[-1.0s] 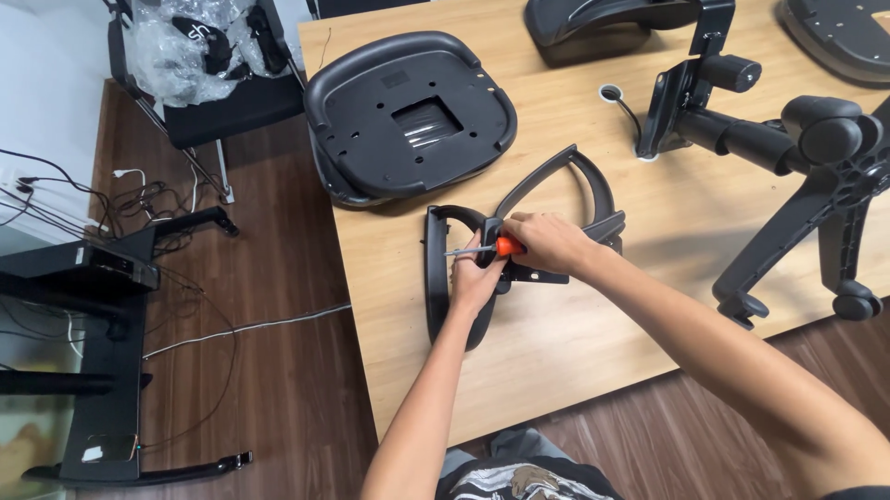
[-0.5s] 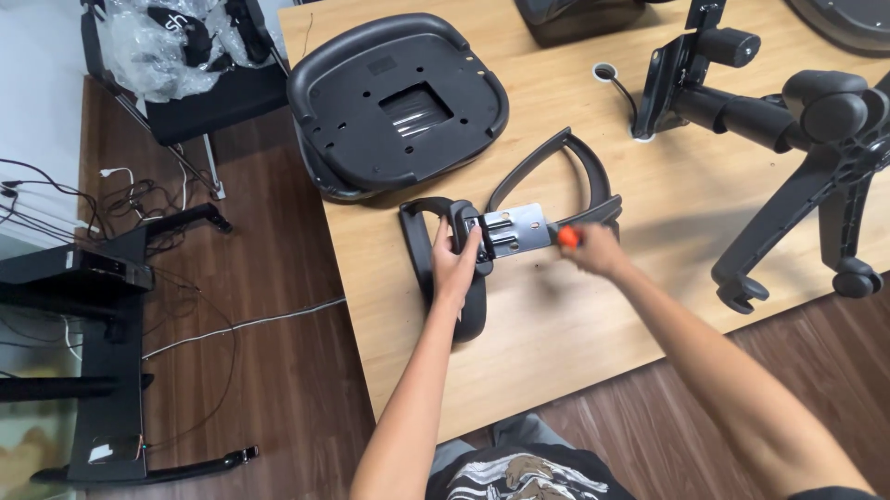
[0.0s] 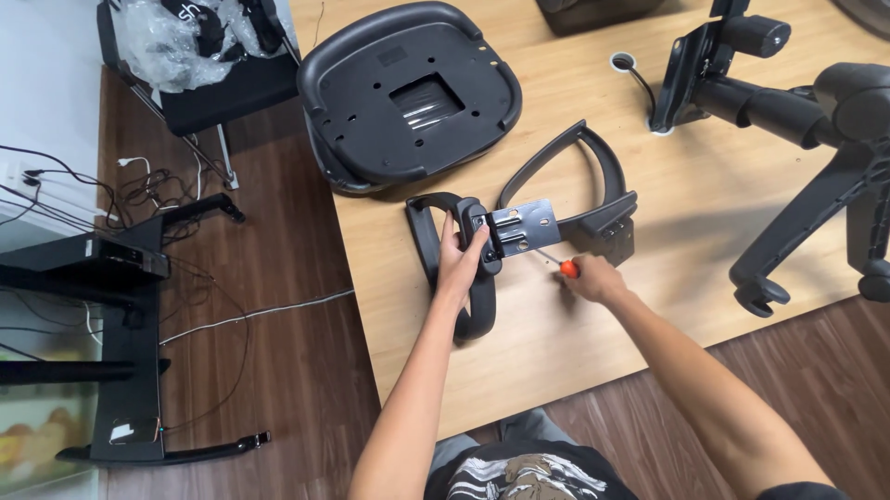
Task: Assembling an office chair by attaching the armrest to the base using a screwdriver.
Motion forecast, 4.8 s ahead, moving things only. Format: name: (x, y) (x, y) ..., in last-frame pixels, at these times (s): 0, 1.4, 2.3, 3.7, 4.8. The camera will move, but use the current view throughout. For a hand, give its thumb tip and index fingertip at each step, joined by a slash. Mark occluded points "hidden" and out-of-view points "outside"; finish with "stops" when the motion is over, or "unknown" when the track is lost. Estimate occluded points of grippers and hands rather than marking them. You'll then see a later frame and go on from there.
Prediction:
orange-handled screwdriver: (569, 268) (535, 242) (513, 236) (495, 232) (488, 234)
left hand: (486, 228)/(455, 201) (489, 226)/(462, 198) (477, 226)/(474, 210) (471, 225)/(466, 208) (469, 226)/(465, 212)
right hand: (563, 281)/(572, 273) (539, 247)/(562, 247) (510, 245)/(551, 212) (479, 222)/(491, 190) (485, 217)/(492, 203)

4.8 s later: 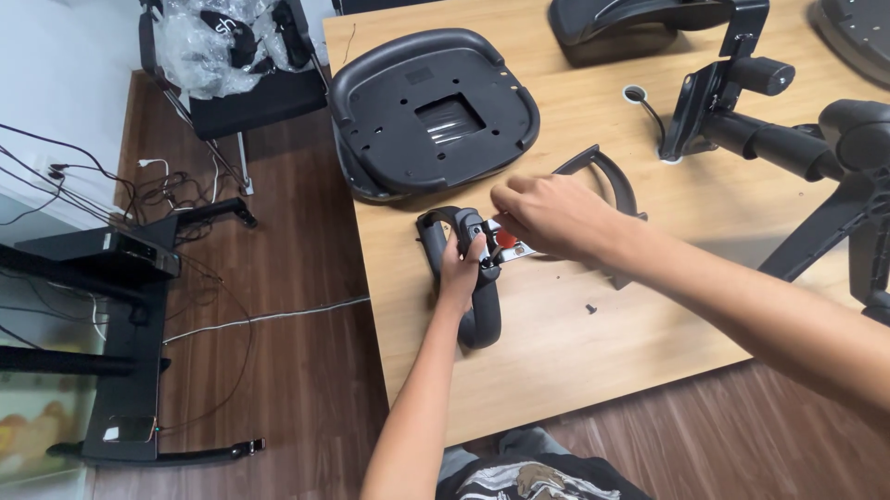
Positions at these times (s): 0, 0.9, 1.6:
right hand: (504, 222)/(511, 209) (494, 220)/(515, 200) (500, 242)/(477, 220)

